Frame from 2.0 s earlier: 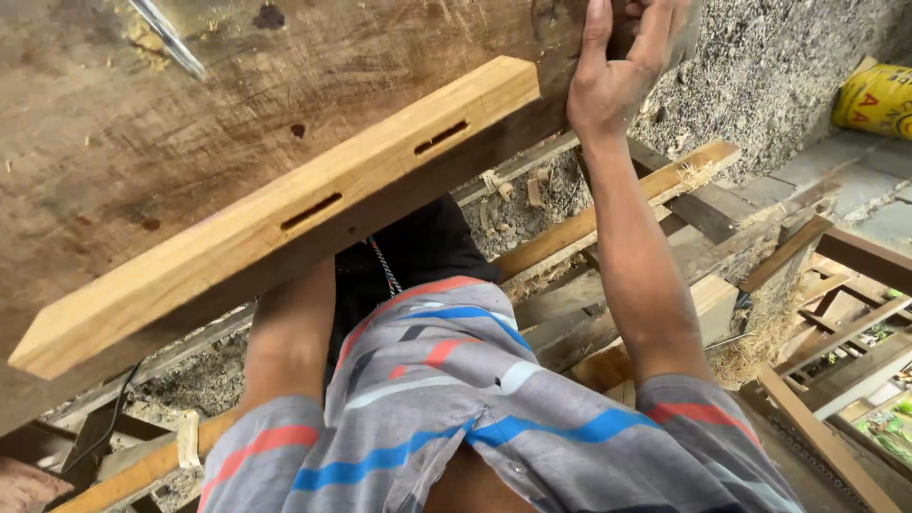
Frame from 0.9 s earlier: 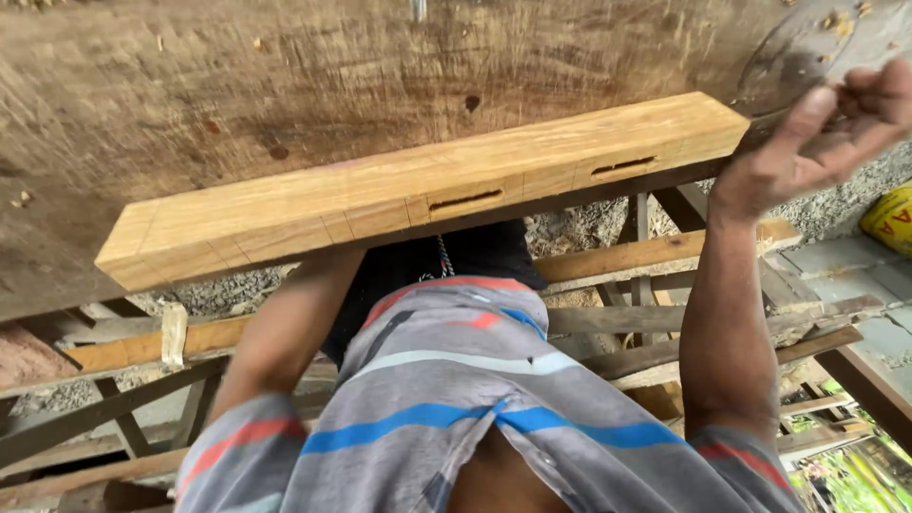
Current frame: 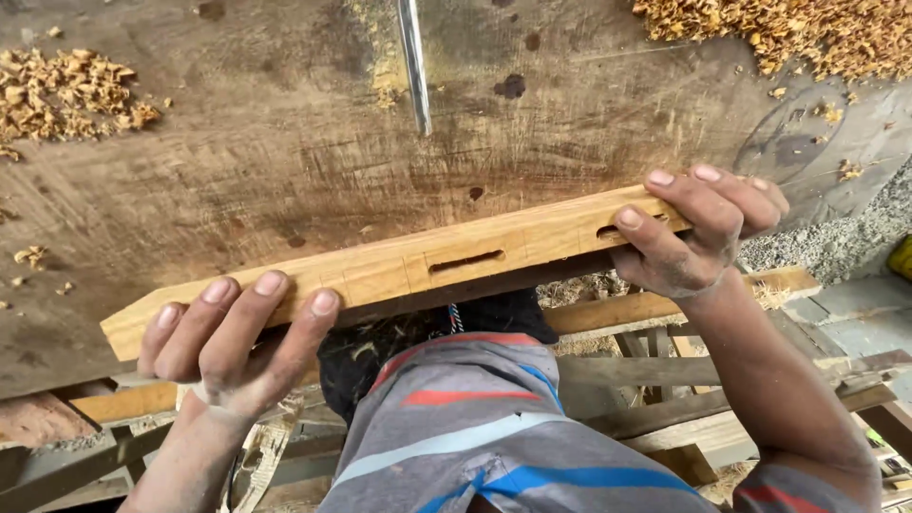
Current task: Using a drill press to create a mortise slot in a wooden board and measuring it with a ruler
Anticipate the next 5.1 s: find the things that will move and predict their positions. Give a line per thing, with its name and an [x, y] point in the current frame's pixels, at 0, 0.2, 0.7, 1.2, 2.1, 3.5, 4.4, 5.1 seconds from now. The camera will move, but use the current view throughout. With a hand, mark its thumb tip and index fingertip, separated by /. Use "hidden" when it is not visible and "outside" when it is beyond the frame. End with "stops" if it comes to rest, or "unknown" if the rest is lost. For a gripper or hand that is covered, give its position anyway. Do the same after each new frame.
light wooden board with mortise slots: [428, 259] [421, 219] [409, 173] [419, 169] [422, 169] [431, 168] [401, 179] [367, 194]
left hand: [329, 292]/[324, 296] [319, 275]/[286, 220] [253, 118]/[259, 102] [254, 99]/[275, 91] [252, 101]/[264, 99] [271, 111]/[277, 94] [264, 137]/[240, 106] [249, 173]/[217, 125]
right hand: [624, 249]/[625, 212] [605, 205]/[629, 130] [591, 99]/[613, 35] [618, 49]/[623, 36] [631, 20]/[622, 18] [642, 40]/[691, 32] [612, 32]/[614, 40] [574, 58]/[587, 49]

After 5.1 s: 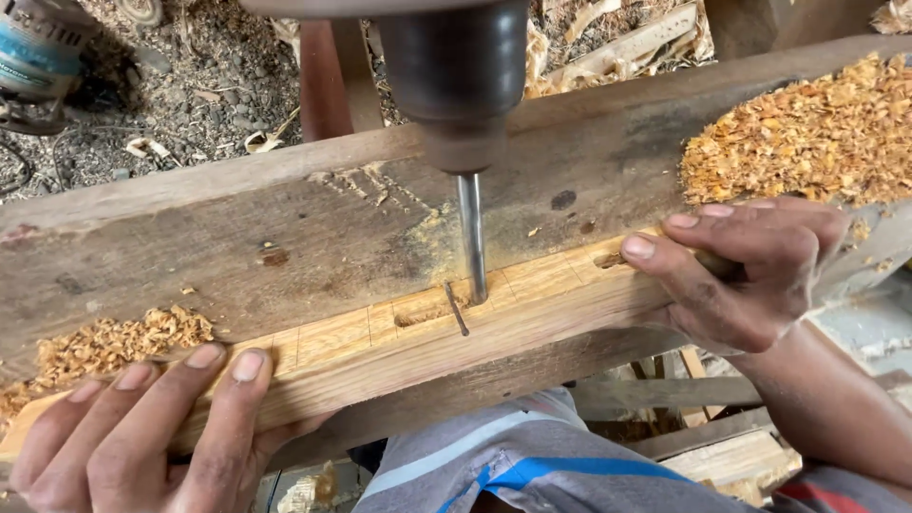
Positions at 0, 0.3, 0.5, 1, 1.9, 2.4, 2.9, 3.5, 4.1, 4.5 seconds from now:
light wooden board with mortise slots: [399, 345] [430, 388] [426, 434] [428, 439] [493, 427] [606, 408] [648, 416] [673, 393] [598, 345] [597, 335]
left hand: [292, 395]/[258, 357] [342, 450]/[308, 418] [321, 493]/[322, 486] outside/[330, 510] [256, 512]/outside [424, 493]/[388, 435] [472, 451]/[449, 394] [424, 467]/[422, 432] [379, 429]/[391, 399] [381, 424]/[299, 427]
right hand: [623, 243]/[641, 246] [587, 392]/[630, 313] [622, 396]/[633, 387] [659, 410]/[626, 406] [703, 370]/[707, 373] [693, 423]/[751, 307] [656, 438]/[653, 405] [626, 409]/[655, 347] [596, 364]/[606, 318] [645, 349]/[687, 277]

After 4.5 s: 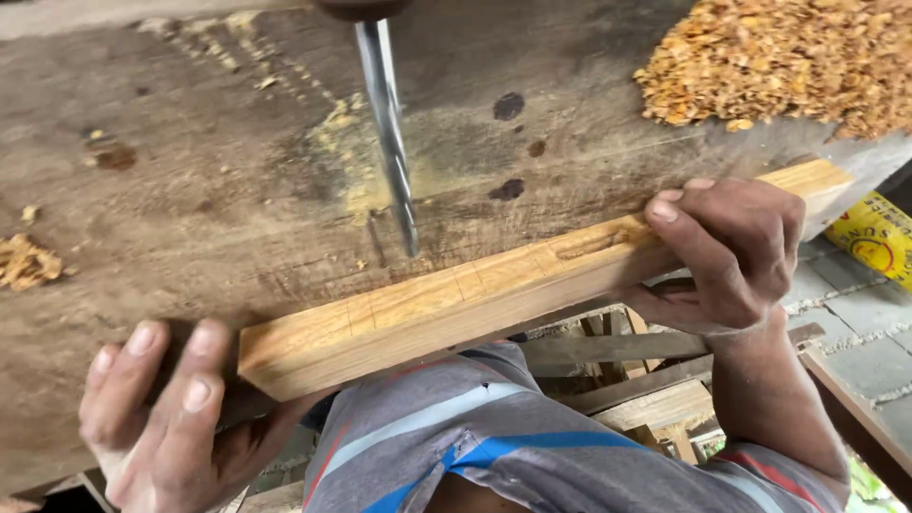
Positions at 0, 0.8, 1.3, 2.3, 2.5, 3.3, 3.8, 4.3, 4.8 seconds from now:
light wooden board with mortise slots: [559, 275] [552, 277] [528, 271] [544, 239] [542, 241] [556, 232] [557, 220] [553, 223] [549, 227]
left hand: [317, 381]/[206, 386] [254, 394]/[247, 350] [225, 392]/[241, 347] [171, 360]/[171, 313] [176, 361]/[170, 312] [131, 335]/[173, 294] [93, 333]/[151, 275] [115, 331]/[139, 278] [165, 355]/[174, 308]
right hand: [608, 292]/[656, 212] [591, 299]/[648, 211] [613, 241]/[611, 214] [590, 256]/[607, 192] [584, 263]/[606, 192] [584, 262]/[607, 181] [593, 229]/[615, 163] [581, 264]/[617, 163] [600, 276]/[605, 180]

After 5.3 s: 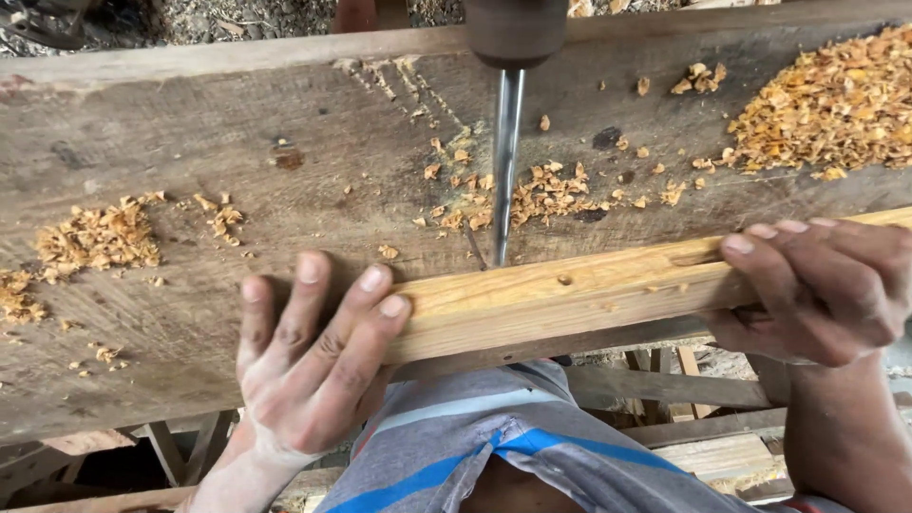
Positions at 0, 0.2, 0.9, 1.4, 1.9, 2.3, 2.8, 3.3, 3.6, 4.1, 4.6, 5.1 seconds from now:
light wooden board with mortise slots: [677, 279] [696, 269] [700, 251] [689, 257] [702, 254] [706, 251] [690, 271] [669, 270] [674, 259] [676, 252] [681, 251] [687, 241]
left hand: [370, 359]/[398, 304] [379, 337]/[414, 297] [364, 334]/[391, 286] [353, 332]/[389, 285] [330, 336]/[384, 273] [330, 318]/[387, 257] [422, 322]/[429, 320] [410, 331]/[424, 311] [406, 324]/[422, 303] [412, 314]/[424, 297] [398, 313]/[421, 289] [389, 304]/[420, 280]
right hand: [721, 287]/[731, 244] [717, 307]/[758, 236] [780, 234]/[756, 223] [758, 265]/[751, 220] [792, 256]/[760, 204] [784, 238]/[774, 197] [768, 247]/[736, 232] [677, 284]/[706, 230] [667, 271]/[710, 222] [657, 284]/[712, 216] [701, 227]/[716, 210] [708, 238]/[720, 201]

